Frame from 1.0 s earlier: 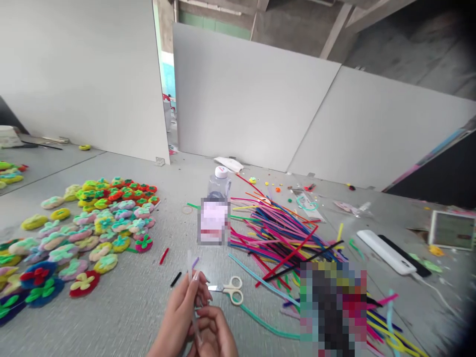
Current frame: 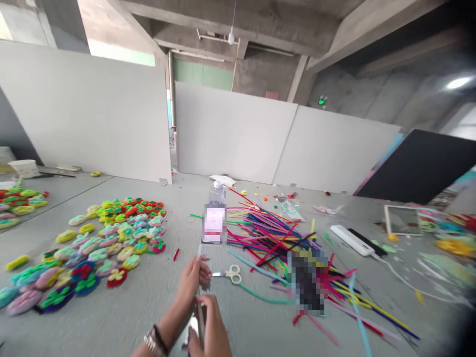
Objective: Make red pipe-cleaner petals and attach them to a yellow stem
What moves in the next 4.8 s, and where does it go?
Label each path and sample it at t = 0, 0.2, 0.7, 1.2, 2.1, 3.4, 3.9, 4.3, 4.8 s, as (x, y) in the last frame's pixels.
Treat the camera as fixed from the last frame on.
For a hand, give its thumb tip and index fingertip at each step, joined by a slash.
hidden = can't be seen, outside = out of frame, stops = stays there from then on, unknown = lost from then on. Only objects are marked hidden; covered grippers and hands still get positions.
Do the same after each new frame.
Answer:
translucent white stick: (199, 293) (193, 307) (167, 341) (188, 298) (191, 295) (192, 297) stops
pink pipe cleaner: hidden hidden hidden hidden hidden (256, 224) (286, 237) (291, 177) (255, 237)
left hand: (203, 258)/(207, 265) (203, 257)/(206, 259) (183, 285)/(189, 281) (214, 259)/(221, 262) (207, 255)/(210, 255) (209, 256)/(213, 257) stops

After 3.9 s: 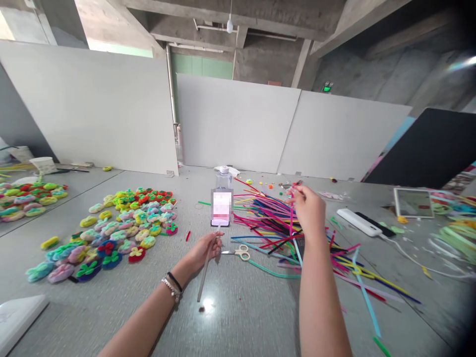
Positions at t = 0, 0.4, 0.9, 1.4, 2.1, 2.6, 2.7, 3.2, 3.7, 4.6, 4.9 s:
translucent white stick: (205, 270) (205, 269) (204, 270) (204, 270) (205, 269) (204, 270) (205, 269) (205, 270) (207, 269) (260, 207) (237, 189)
red pipe cleaner: hidden hidden hidden hidden (261, 215) (270, 177) (283, 161) (379, 101) (343, 154) (286, 239) (278, 259)
pink pipe cleaner: (292, 211) (295, 149) (261, 215) hidden hidden hidden hidden hidden hidden hidden hidden
left hand: (218, 234)/(223, 235) (219, 234)/(222, 236) (219, 234)/(222, 236) (218, 234)/(222, 235) (218, 234)/(223, 236) (218, 234)/(223, 236) (218, 234)/(223, 236) (218, 234)/(223, 236) (220, 233)/(224, 234) (238, 219)/(245, 206) (219, 204)/(224, 194)
right hand: (294, 189)/(289, 192) (296, 185)/(292, 180) (266, 211)/(261, 209) (271, 248)/(267, 241) (263, 235)/(264, 235) (300, 195)/(296, 191) (316, 190)/(314, 185) (353, 191)/(352, 185) (308, 199)/(295, 191) (305, 184)/(278, 191) (262, 200)/(250, 215)

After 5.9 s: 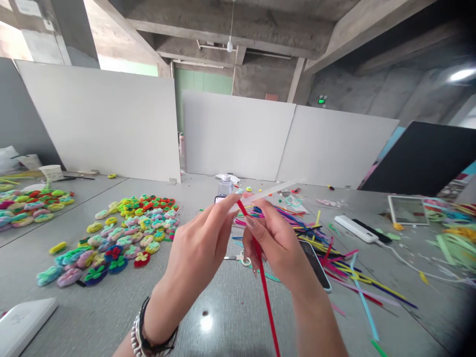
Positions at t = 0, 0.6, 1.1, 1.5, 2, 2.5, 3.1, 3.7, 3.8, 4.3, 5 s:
translucent white stick: (264, 194) (281, 200) (278, 209) (279, 209) (280, 207) (272, 205) (272, 211) (279, 220) (280, 221) (292, 268) (255, 213)
red pipe cleaner: (263, 278) (278, 261) (296, 278) (300, 284) (301, 284) (294, 285) (292, 277) (254, 236) (252, 238) (264, 257) (249, 228)
left hand: (231, 218)/(239, 198) (242, 230)/(245, 227) (248, 232)/(239, 236) (248, 231)/(240, 233) (249, 231)/(239, 237) (250, 226)/(244, 254) (245, 223)/(229, 253) (249, 227)/(230, 256) (248, 228)/(228, 256) (261, 260)/(235, 284) (237, 218)/(223, 247)
right hand: (248, 217)/(238, 202) (251, 221)/(244, 216) (255, 220)/(253, 222) (254, 218)/(248, 218) (260, 221)/(249, 221) (254, 229)/(245, 224) (250, 235)/(253, 221) (256, 240)/(261, 228) (256, 242)/(257, 234) (262, 245)/(269, 250) (261, 237)/(262, 248)

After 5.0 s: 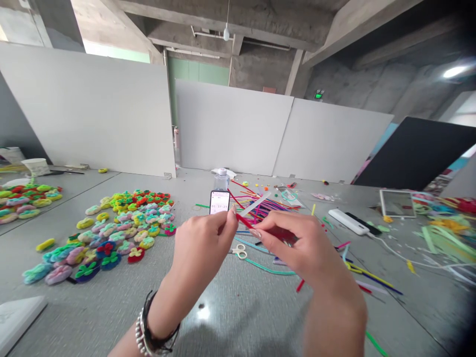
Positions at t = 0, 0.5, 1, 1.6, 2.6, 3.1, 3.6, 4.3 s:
translucent white stick: (251, 207) (275, 231) (250, 204) (231, 184) (251, 206) (281, 251) (252, 207) hidden
red pipe cleaner: (245, 222) (240, 236) (247, 251) (227, 202) (241, 213) (247, 248) (244, 212) (250, 275)
left hand: (233, 212)/(218, 242) (238, 218)/(213, 253) (242, 249)/(216, 268) (212, 197)/(205, 225) (235, 209)/(218, 236) (247, 233)/(214, 256) (234, 211)/(216, 237) (251, 264)/(215, 284)
right hand: (257, 232)/(258, 242) (243, 246)/(249, 251) (245, 243)/(252, 246) (237, 214)/(234, 201) (256, 222)/(256, 233) (255, 242)/(260, 252) (259, 215)/(259, 224) (252, 256)/(260, 262)

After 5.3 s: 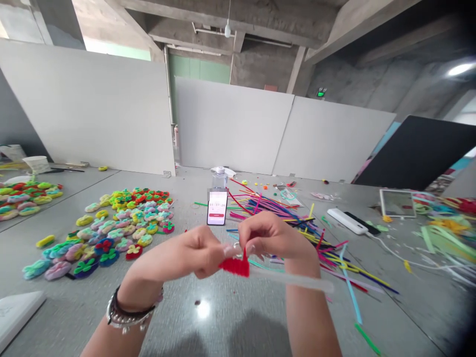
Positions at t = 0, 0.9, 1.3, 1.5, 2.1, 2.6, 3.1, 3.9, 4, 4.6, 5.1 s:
translucent white stick: (274, 276) (227, 191) (258, 247) (251, 232) (234, 194) (264, 234) (280, 262) (272, 261) (272, 278) (248, 204) (242, 201)
red pipe cleaner: (237, 266) (212, 196) (230, 245) (237, 264) (221, 200) (235, 236) (261, 262) (239, 261) (242, 275) (230, 211) (218, 205)
left hand: (236, 246)/(194, 268) (203, 190)/(186, 222) (229, 229)/(191, 251) (236, 253)/(198, 270) (210, 194)/(191, 226) (229, 220)/(194, 244) (254, 254)/(219, 270) (234, 241)/(191, 266) (237, 258)/(192, 273) (220, 212)/(198, 240) (199, 197)/(177, 231)
right hand: (241, 249)/(246, 256) (228, 215)/(230, 224) (234, 239)/(235, 239) (235, 246)/(242, 244) (231, 222)/(232, 222) (245, 233)/(245, 241) (267, 238)/(273, 248) (261, 249)/(260, 260) (259, 254)/(260, 263) (252, 212)/(248, 214) (252, 224)/(241, 220)

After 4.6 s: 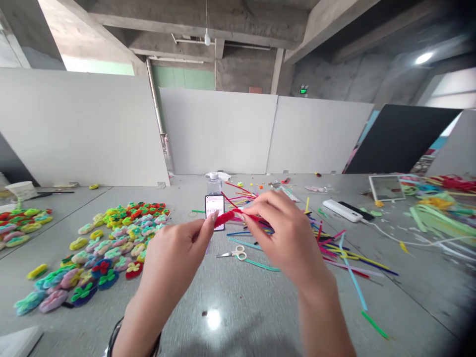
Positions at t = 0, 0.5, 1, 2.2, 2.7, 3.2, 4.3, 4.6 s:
translucent white stick: (242, 208) (236, 206) (251, 209) (252, 202) (262, 209) (275, 226) (270, 213) (274, 221)
red pipe cleaner: (225, 217) (212, 213) (224, 222) (233, 217) (240, 230) (246, 240) (249, 228) (260, 241)
left hand: (216, 219)/(197, 250) (193, 207)/(175, 244) (211, 210)/(194, 251) (215, 225)/(196, 267) (210, 224)/(195, 275) (228, 228)/(203, 270) (228, 242)/(216, 268) (246, 251)/(220, 285)
right hand: (247, 215)/(244, 218) (247, 228)/(235, 226) (250, 241)/(247, 239) (252, 219)/(254, 224) (262, 222)/(271, 228) (270, 243)/(257, 234) (266, 220)/(255, 217) (274, 226)/(270, 232)

